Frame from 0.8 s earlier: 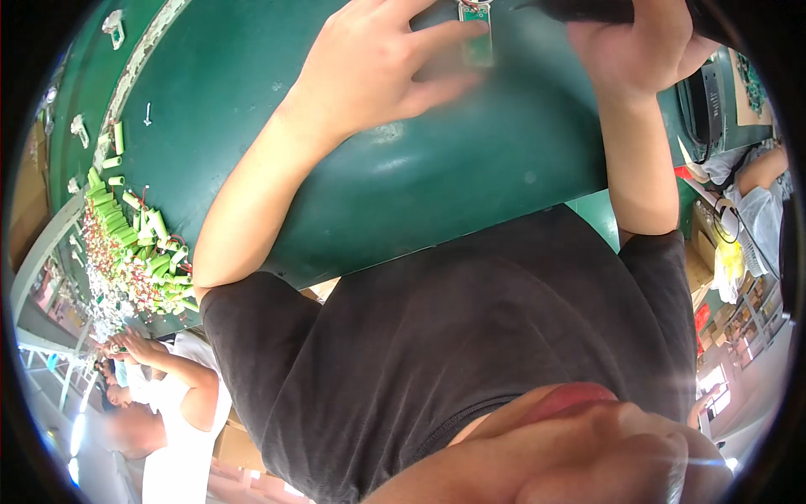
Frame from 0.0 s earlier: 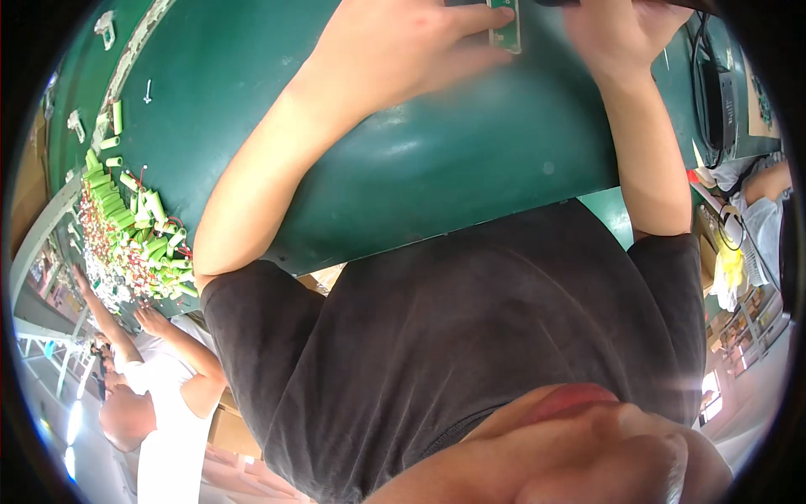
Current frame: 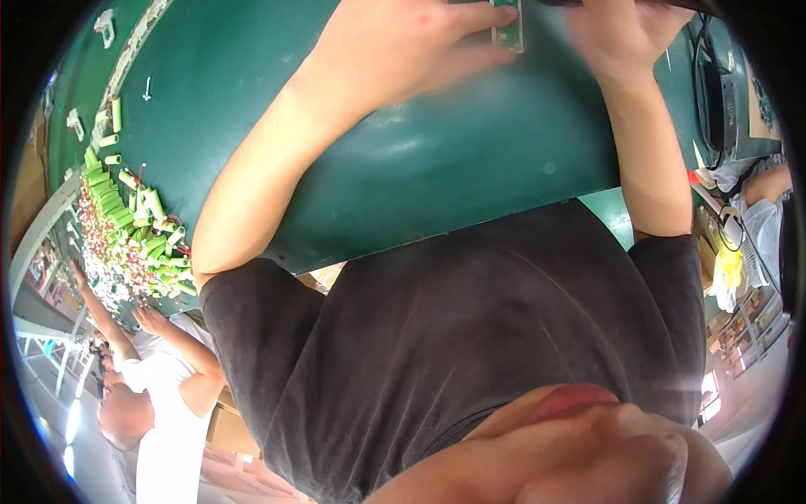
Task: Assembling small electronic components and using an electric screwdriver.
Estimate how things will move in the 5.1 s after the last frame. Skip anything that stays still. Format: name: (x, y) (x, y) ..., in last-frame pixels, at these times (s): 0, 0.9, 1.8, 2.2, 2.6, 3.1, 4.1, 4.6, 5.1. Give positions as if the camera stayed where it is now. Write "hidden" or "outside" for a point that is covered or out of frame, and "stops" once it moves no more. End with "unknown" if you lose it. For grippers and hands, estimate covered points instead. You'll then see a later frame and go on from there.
white plastic housing with green circuit board: hidden hidden hidden hidden hidden hidden hidden outside (502, 17)

